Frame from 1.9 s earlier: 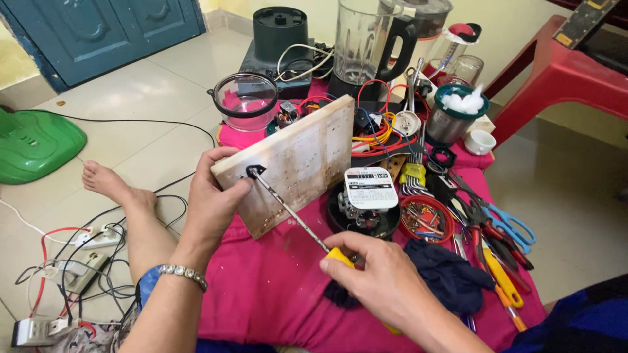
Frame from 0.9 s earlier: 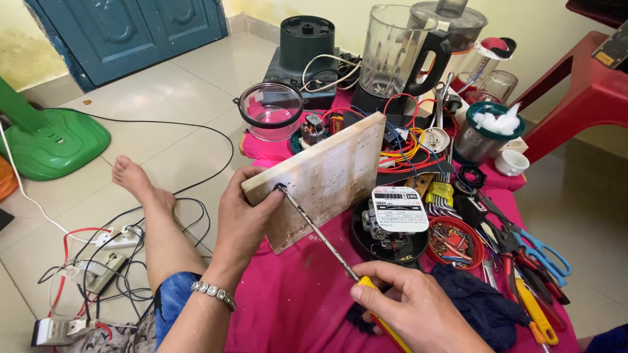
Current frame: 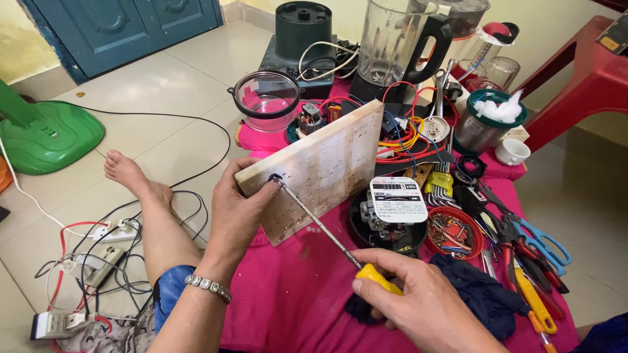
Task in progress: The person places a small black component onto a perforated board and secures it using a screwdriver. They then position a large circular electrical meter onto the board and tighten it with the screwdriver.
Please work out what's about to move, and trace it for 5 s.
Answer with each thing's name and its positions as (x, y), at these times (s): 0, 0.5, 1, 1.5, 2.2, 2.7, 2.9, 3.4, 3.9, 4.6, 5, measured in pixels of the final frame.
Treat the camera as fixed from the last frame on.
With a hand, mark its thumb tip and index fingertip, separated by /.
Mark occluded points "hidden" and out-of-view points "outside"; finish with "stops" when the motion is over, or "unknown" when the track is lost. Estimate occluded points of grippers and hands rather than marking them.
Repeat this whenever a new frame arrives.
left hand: (273, 188)/(264, 167) (273, 192)/(264, 165) (275, 193)/(263, 165) (269, 195)/(259, 163) (272, 191)/(252, 154) (274, 192)/(254, 155) (275, 191)/(246, 150) (289, 173)/(232, 144) (286, 178)/(241, 144) (274, 185)/(245, 142) (274, 186)/(251, 147)
right hand: (359, 288)/(350, 266) (359, 291)/(350, 268) (360, 286)/(350, 266) (365, 282)/(358, 260) (356, 287)/(355, 275) (355, 283)/(355, 272) (356, 285)/(355, 272) (359, 283)/(360, 273) (359, 286)/(359, 274) (356, 283)/(355, 271) (354, 277)/(353, 268)

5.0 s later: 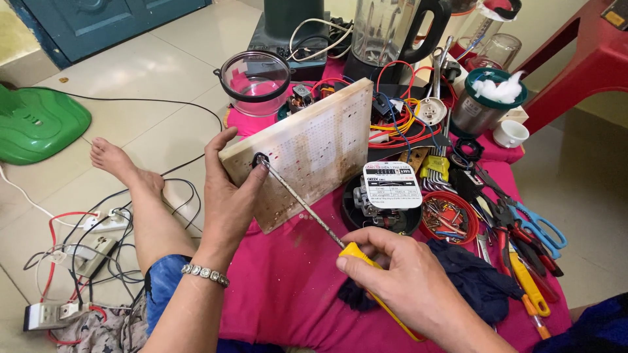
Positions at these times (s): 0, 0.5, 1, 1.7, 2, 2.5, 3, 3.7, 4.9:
yellow and red screwdriver: (353, 254) (354, 253) (353, 255) (357, 246) (355, 267) (355, 262) (353, 269) (357, 266) (357, 264)
left hand: (261, 172)/(236, 131) (262, 170)/(248, 147) (262, 171)/(246, 148) (264, 171)/(247, 149) stops
right hand: (344, 265)/(345, 255) (347, 265)/(347, 257) (347, 269)/(347, 263) (354, 255)/(346, 250) (360, 245)/(328, 263) (363, 239)/(330, 265) (351, 251)/(338, 260) (363, 242)/(326, 268) (347, 236)/(319, 247)

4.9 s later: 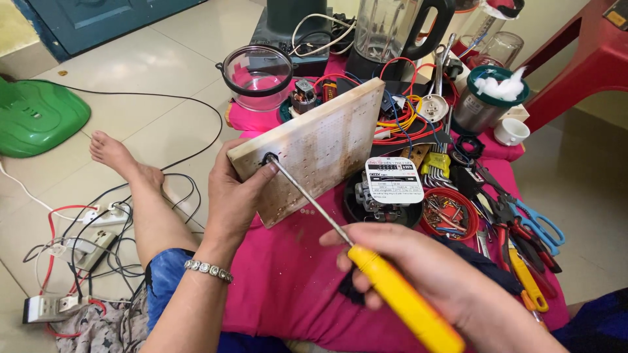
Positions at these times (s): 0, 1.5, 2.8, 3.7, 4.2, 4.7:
cream perforated board: (312, 149) (318, 151) (317, 152) (327, 153) (326, 149) (322, 147)
yellow and red screwdriver: (365, 259) (365, 277) (363, 272) (481, 262) (471, 259) (471, 259)
small black triangular bracket: (270, 158) (280, 165) (278, 163) (284, 167) (281, 160) (277, 157)
left hand: (273, 172)/(258, 147) (280, 178)/(268, 151) (288, 170)/(265, 143) (298, 183)/(261, 143) (283, 174)/(264, 156) (278, 174)/(261, 158)
right hand: (356, 231)/(327, 242) (325, 224)/(312, 238) (317, 206)/(311, 217) (462, 206)/(465, 203) (430, 193)/(438, 159) (394, 190)/(418, 144)

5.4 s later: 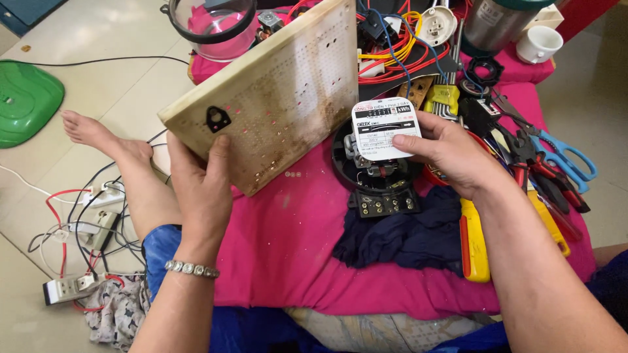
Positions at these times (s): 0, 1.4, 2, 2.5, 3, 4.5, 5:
cream perforated board: (275, 93) (281, 96) (279, 99) (275, 97) (267, 95) (243, 73) (230, 83)
round black electric meter with white dial: (381, 147) (377, 162) (413, 151) (374, 155) (362, 143) (293, 154) (295, 154)
left hand: (228, 140)/(204, 126) (234, 137)/(213, 135) (232, 139)/(211, 138) (233, 140)/(214, 136) (231, 139)/(212, 134) (190, 140)/(183, 108) (155, 153)/(189, 110)
right hand: (386, 142)/(391, 116) (409, 148)/(402, 132) (415, 140)/(414, 125) (402, 122)/(400, 103) (376, 127)/(372, 104) (267, 97)/(258, 82) (269, 103)/(253, 88)

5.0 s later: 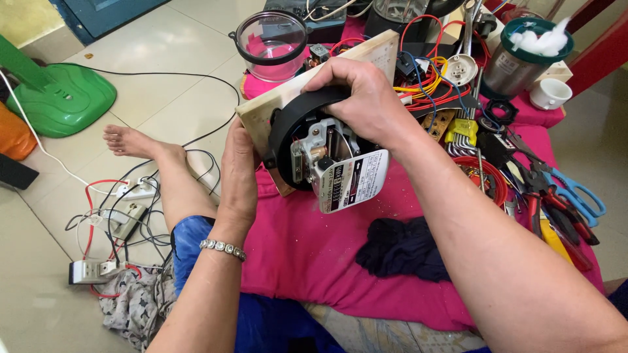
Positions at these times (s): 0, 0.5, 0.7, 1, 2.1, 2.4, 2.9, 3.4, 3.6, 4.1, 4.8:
cream perforated board: (297, 88) (285, 97) (285, 97) (283, 93) (287, 191) (359, 234) (352, 228) (351, 220) (349, 219) (350, 220) (346, 224)
round black electric meter with white dial: (331, 157) (332, 158) (330, 158) (327, 154) (344, 151) (365, 176) (376, 165) (385, 151) (380, 151) (384, 153) (393, 163)
left hand: (239, 132)/(255, 108) (285, 146)/(257, 109) (271, 138)/(256, 108) (258, 130)/(255, 108) (250, 87)/(280, 97) (323, 100)/(316, 125) (326, 81)/(308, 113) (294, 100)/(317, 107) (293, 98)/(327, 109) (293, 99)/(320, 112) (328, 133)/(315, 136)
right hand: (323, 108)/(314, 93) (311, 111)/(301, 97) (313, 111)/(301, 95) (315, 105)/(301, 91) (345, 90)/(330, 60) (376, 135)/(368, 118) (377, 122)/(371, 103) (391, 106)/(377, 88) (388, 105)/(375, 89) (393, 107)/(378, 90) (392, 123)/(390, 106)

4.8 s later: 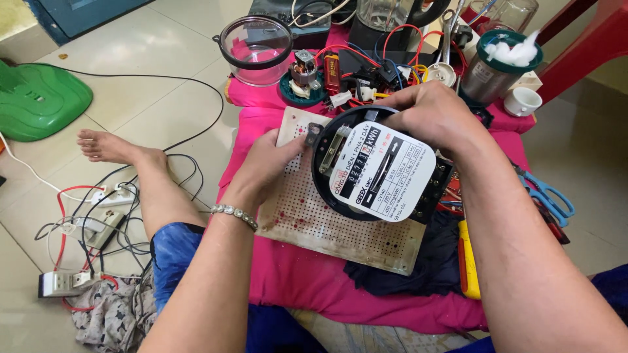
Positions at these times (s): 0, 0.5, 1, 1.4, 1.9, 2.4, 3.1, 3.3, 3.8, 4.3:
cream perforated board: (334, 227) (336, 222) (337, 221) (338, 218) (341, 216) (345, 215) (345, 214) (345, 214) (344, 215) (341, 212)
round black electric meter with white dial: (379, 167) (379, 157) (376, 158) (379, 154) (371, 149) (371, 146) stops
left hand: (315, 137)/(302, 140) (314, 137)/(304, 141) (311, 130)/(300, 147) (315, 131)/(301, 145) (304, 133)/(299, 140) (302, 135)/(300, 144) (301, 137)/(297, 146) (300, 137)/(298, 146) (292, 125)/(295, 155) (260, 110)/(275, 117)
right hand: (378, 127)/(375, 111) (387, 117)/(379, 101) (381, 120)/(375, 103) (385, 115)/(378, 99) (378, 110)/(368, 100) (375, 107)/(363, 93) (372, 109)/(361, 97) (373, 109)/(360, 96) stops

